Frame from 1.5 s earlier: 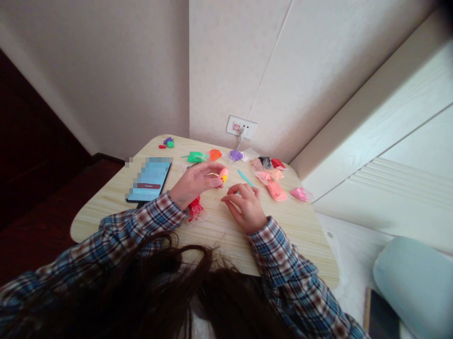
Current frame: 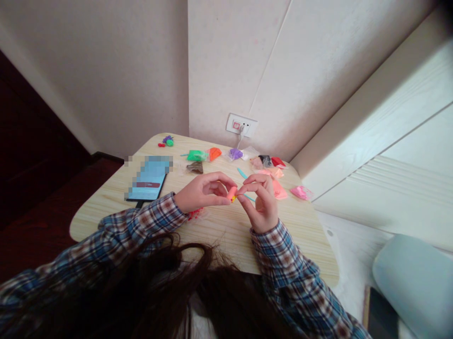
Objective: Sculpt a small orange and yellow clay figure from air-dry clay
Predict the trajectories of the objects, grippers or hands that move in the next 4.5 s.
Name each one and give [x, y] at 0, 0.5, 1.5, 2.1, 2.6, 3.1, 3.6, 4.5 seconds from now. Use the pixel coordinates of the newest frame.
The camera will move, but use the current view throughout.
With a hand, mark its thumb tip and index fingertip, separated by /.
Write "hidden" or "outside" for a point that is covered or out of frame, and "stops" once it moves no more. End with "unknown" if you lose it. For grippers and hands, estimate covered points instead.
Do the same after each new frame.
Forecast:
small orange and yellow clay figure: [232, 194] [232, 195] [231, 194] [232, 196] [232, 196] [233, 197] [232, 197] [217, 170]
left hand: [232, 204]/[235, 189] [232, 205]/[234, 190] [231, 198]/[236, 192] [231, 195]/[234, 196] [231, 201]/[235, 191] [232, 199]/[231, 197] [231, 199]/[229, 195] [217, 172]/[213, 167]
right hand: [238, 195]/[237, 194] [239, 196]/[235, 194] [245, 199]/[234, 194] [239, 201]/[236, 189] [233, 202]/[233, 192] [237, 206]/[238, 197] [240, 208]/[235, 197] [216, 196]/[216, 196]

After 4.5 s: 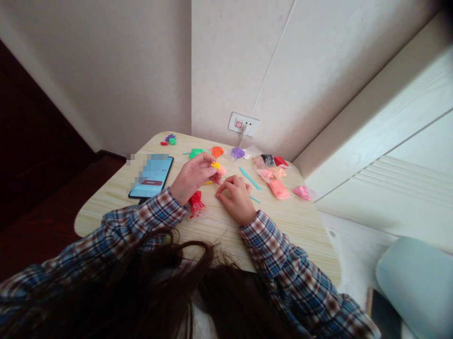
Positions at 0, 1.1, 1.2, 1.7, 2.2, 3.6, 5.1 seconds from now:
small orange and yellow clay figure: [219, 169] [228, 183] [228, 184] [229, 188] [230, 188] [232, 190] [229, 190]
left hand: [219, 170]/[215, 165] [228, 185]/[225, 180] [228, 185]/[225, 180] [231, 192]/[226, 187] [232, 194]/[225, 187] [231, 192]/[233, 185] [229, 191]/[233, 185]
right hand: [217, 194]/[217, 194] [221, 192]/[220, 191] [223, 188]/[222, 190] [233, 190]/[231, 191] [232, 190]/[233, 191] [228, 200]/[230, 183] [225, 198]/[230, 182]

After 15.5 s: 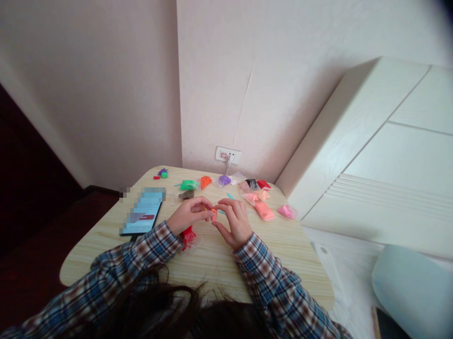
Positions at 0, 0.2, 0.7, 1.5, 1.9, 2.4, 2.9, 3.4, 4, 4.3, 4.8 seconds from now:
left hand: [215, 215]/[212, 209] [215, 215]/[211, 210] [216, 214]/[214, 210] [216, 217]/[213, 213] [214, 213]/[212, 213] [215, 214]/[214, 214] [215, 217]/[214, 216] [216, 219]/[214, 220] [204, 198]/[203, 200] [203, 201]/[203, 198] [203, 213]/[206, 200]

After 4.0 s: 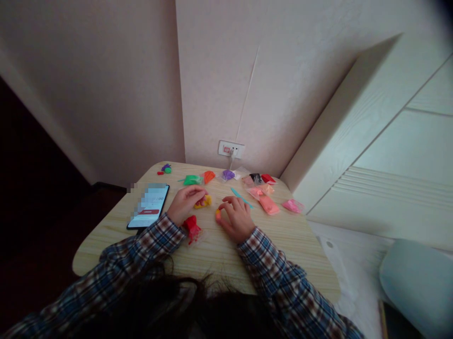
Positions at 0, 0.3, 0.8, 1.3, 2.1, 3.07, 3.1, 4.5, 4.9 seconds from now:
bag of yellow clay: [204, 202] [204, 202] [207, 201] [210, 204] [214, 198] [213, 197] [214, 197] [211, 199] [210, 199]
left hand: [207, 192]/[207, 194] [206, 195]/[206, 193] [207, 207]/[209, 195] [206, 209]/[210, 195] [217, 207]/[218, 206] [206, 207]/[211, 193] [207, 207]/[211, 193] [202, 209]/[215, 199] [205, 208]/[214, 198]
right hand: [218, 218]/[219, 210] [220, 217]/[220, 211] [221, 213]/[222, 204] [217, 221]/[220, 212] [219, 215]/[222, 203] [218, 224]/[219, 212] [219, 224]/[219, 212] [220, 206]/[217, 204] [218, 207]/[214, 204]

